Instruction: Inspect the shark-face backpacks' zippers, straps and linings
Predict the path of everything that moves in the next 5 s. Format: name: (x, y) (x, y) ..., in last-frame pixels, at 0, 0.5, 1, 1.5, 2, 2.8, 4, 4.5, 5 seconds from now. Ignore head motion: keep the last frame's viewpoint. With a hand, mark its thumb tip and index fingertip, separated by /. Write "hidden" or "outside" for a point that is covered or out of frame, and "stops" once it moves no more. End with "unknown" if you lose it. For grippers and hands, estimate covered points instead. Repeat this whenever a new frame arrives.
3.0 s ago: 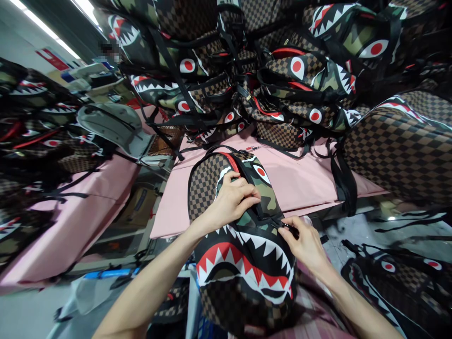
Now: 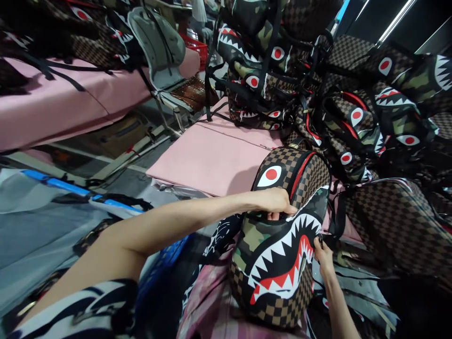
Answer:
checkered shark-face backpack: (281, 240) (288, 241) (278, 231) (288, 228) (282, 228) (271, 234) (279, 231) stops
small black thread snips: (320, 241) (322, 210) (324, 176) (334, 271) (329, 278) hidden hidden (343, 233) hidden
left hand: (296, 212)/(286, 221) (301, 211)/(289, 219) (263, 189)/(256, 190) (260, 228)/(248, 235) (286, 204)/(281, 210) (252, 201)/(251, 191) (258, 206)/(258, 207) (260, 208)/(258, 206) (267, 202)/(264, 201)

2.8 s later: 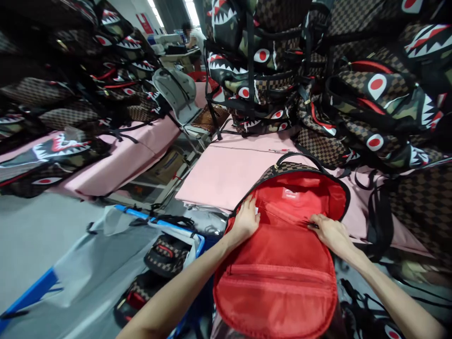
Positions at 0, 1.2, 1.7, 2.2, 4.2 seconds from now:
checkered shark-face backpack: (281, 250) (290, 245) (289, 246) (287, 245) (246, 250)
small black thread snips: hidden hidden (378, 247) hidden (304, 256)
left hand: (257, 214)/(255, 203) (266, 218)/(268, 218) (267, 220)/(267, 217) (271, 215)/(269, 213) (251, 225)/(250, 227)
right hand: (311, 225)/(309, 225) (309, 182)/(307, 173) (362, 236)/(354, 233) (345, 256)/(334, 260) (282, 252)/(285, 239)

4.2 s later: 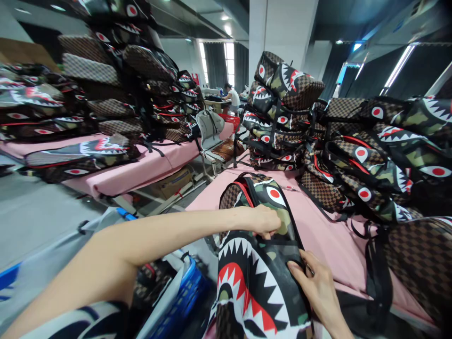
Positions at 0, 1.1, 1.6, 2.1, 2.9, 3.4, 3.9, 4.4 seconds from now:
checkered shark-face backpack: (260, 259) (246, 245) (249, 233) (270, 248) (285, 261) (288, 265) (291, 240) (290, 224)
small black thread snips: (308, 270) hidden hidden (323, 246) (336, 216) (345, 223) hidden hidden
left hand: (266, 237)/(266, 239) (252, 237)/(253, 239) (258, 183)/(254, 184) (272, 171)/(271, 174) (256, 187)/(255, 193) (248, 239)/(245, 239) (247, 240)/(244, 244) (253, 210)/(255, 217)

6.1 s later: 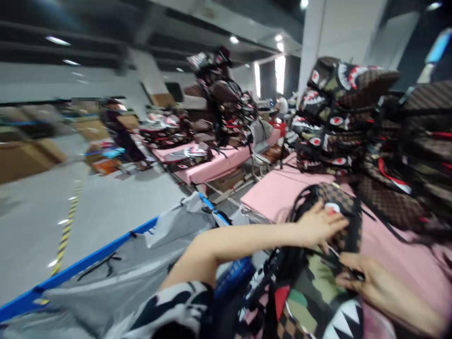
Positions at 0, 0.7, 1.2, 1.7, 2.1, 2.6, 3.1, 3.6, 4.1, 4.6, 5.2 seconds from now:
checkered shark-face backpack: (319, 266) (335, 265) (324, 256) (326, 258) (323, 251) (319, 252) (315, 251) (309, 254) stops
small black thread snips: (347, 268) hidden hidden (312, 270) (330, 254) (331, 278) (333, 308) (321, 254) hidden hidden hidden
left hand: (329, 248)/(346, 224) (315, 278)/(315, 288) (302, 281)/(302, 291) (304, 281)/(303, 290) (307, 275)/(308, 279) (300, 265)/(308, 269) (293, 264)/(297, 269) (283, 260)/(291, 267) (283, 257)/(290, 263) (285, 258)/(291, 264) (287, 252)/(293, 259)
right hand: (336, 276)/(347, 285) (352, 310)/(344, 311) (334, 304)/(325, 297) (319, 274)/(316, 282) (335, 261)/(321, 255) (328, 299)/(331, 321) (334, 299)/(321, 269) (322, 260)/(321, 253) (311, 256)/(321, 270) (312, 259)/(319, 270) (316, 258)/(320, 270)

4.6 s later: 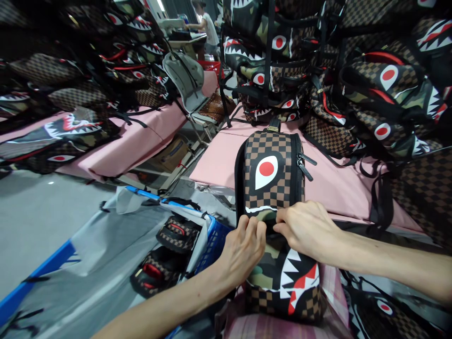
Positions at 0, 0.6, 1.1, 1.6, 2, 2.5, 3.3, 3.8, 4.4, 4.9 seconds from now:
checkered shark-face backpack: (273, 217) (275, 215) (285, 218) (302, 214) (297, 210) (294, 208) stops
small black thread snips: hidden hidden hidden (320, 255) (309, 251) (302, 250) (298, 244) (298, 242) (304, 246) (303, 243)
left hand: (251, 233)/(259, 235) (252, 226)/(260, 229) (270, 237)/(270, 231) (285, 266)/(291, 269) (279, 261)/(284, 266) (277, 260)/(280, 262) (274, 257)/(279, 259) stops
right hand: (278, 224)/(287, 230) (282, 222)/(288, 230) (295, 220)/(295, 226) (321, 253)/(313, 251) (308, 250)/(302, 251) (299, 248)/(297, 250) (299, 242)/(297, 246) stops

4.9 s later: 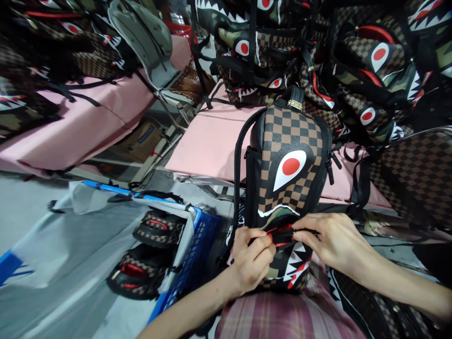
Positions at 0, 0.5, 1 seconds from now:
small black thread snips: (298, 232) (321, 199) (301, 235)
right hand: (297, 230)/(292, 231) (321, 207)/(313, 201) (301, 235)/(298, 238)

